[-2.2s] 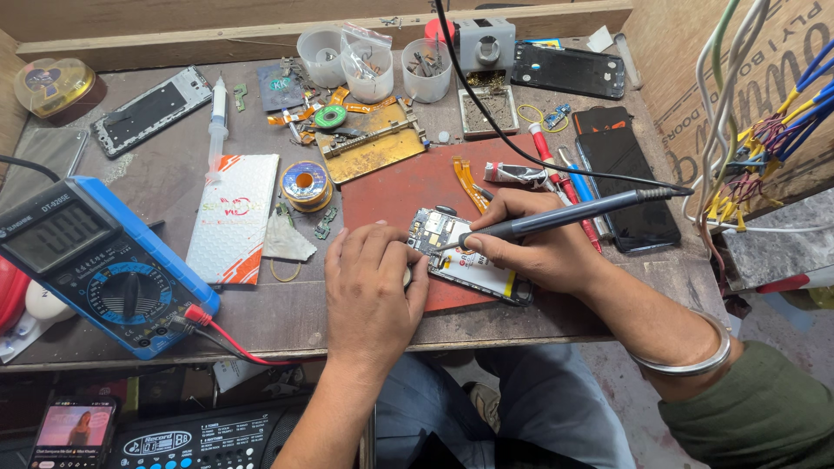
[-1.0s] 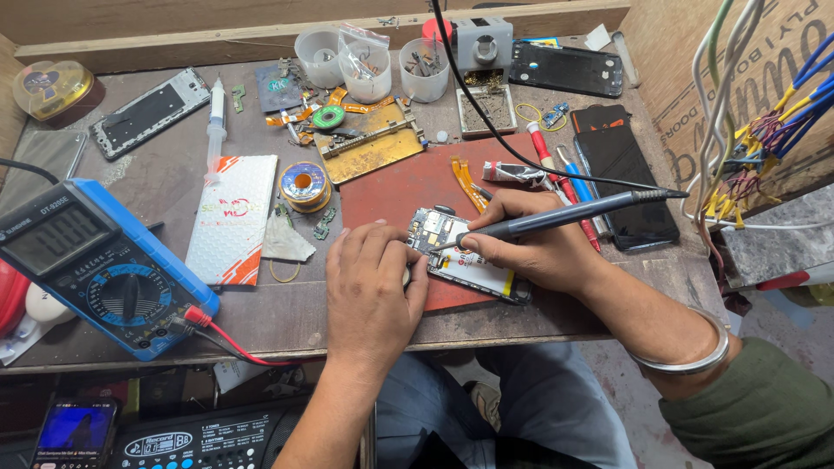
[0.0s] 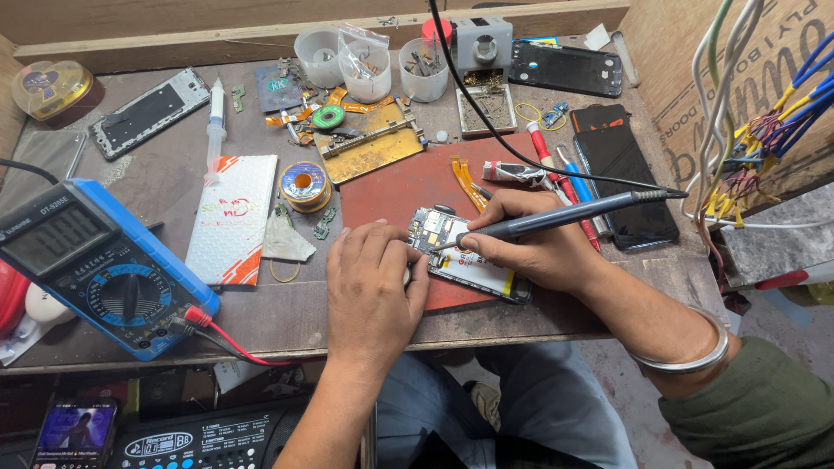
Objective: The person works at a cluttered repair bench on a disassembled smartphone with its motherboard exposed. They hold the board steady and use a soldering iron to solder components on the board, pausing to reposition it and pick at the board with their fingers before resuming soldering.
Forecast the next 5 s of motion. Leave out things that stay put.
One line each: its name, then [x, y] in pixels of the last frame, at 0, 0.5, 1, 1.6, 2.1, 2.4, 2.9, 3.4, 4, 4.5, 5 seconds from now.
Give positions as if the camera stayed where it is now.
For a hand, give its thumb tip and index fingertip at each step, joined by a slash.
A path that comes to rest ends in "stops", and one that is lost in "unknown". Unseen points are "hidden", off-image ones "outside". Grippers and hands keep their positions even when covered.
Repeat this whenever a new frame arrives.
blue-grey soldering iron: [550, 218] [549, 217] [549, 216] [579, 200] [633, 209] [663, 199] [567, 64] [508, 46] stops
black tweezers: hidden hidden hidden hidden [525, 211] [525, 211] [525, 211] [525, 211] [512, 204] [601, 172] [608, 179]
right hand: [472, 247]/[477, 234] [471, 247]/[477, 234] [472, 247]/[476, 233] [498, 208]/[499, 194] [570, 206]/[560, 170] [597, 191]/[604, 164] [520, 67]/[529, 49] [497, 63]/[497, 34] [518, 217]/[524, 200] [605, 209]/[608, 190] [606, 188]/[616, 176]

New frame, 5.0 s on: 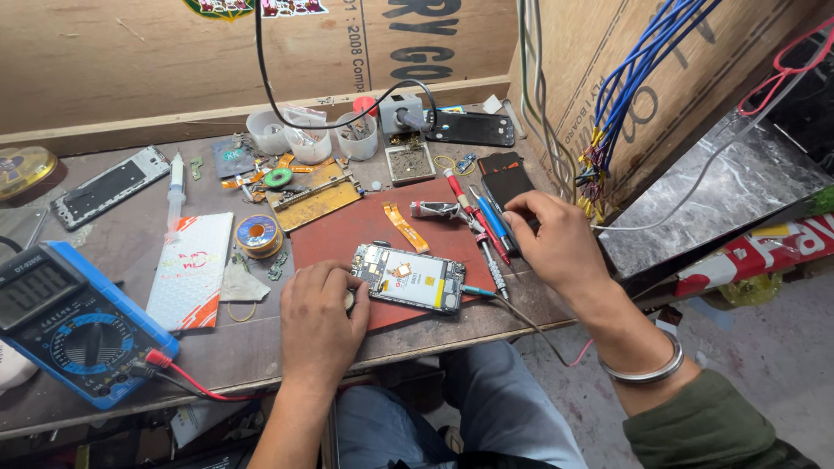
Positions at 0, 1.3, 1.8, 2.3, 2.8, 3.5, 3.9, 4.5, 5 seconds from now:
charging cable with teal plug: [478, 292] [471, 288] [512, 310] hidden hidden hidden hidden hidden hidden
right hand: [505, 218]/[511, 208] [485, 298]/[469, 281] [523, 329]/[513, 309] [576, 395]/[565, 375] [470, 297]/[470, 273] [464, 295]/[464, 276] stops

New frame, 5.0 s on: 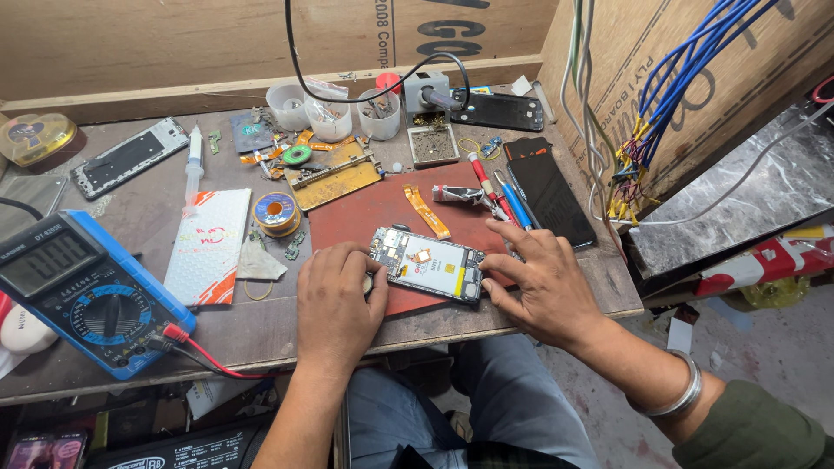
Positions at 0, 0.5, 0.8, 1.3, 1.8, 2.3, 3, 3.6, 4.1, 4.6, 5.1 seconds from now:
right hand: [487, 288]/[488, 270] [488, 288]/[489, 268] [498, 272]/[505, 240] [523, 245]/[533, 223] [520, 244]/[533, 214] [517, 246]/[523, 226] [417, 268]/[411, 255] [413, 261]/[406, 249] [401, 256]/[404, 244] stops

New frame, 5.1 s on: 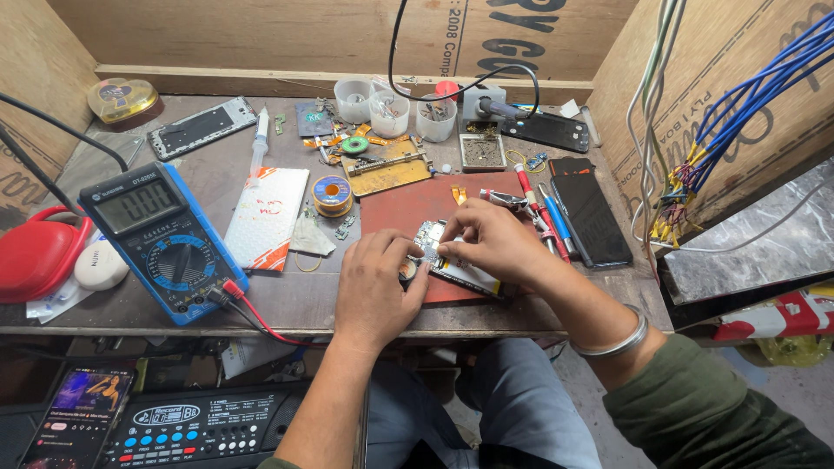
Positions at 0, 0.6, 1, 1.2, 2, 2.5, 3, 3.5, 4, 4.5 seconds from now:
right hand: [441, 252]/[448, 242] [441, 256]/[453, 246] [440, 257]/[451, 247] [439, 257]/[451, 247] [441, 257]/[454, 250] [443, 255]/[455, 249] [440, 260]/[454, 251] [440, 259]/[448, 248] [438, 256]/[447, 244] [466, 252]/[462, 237]

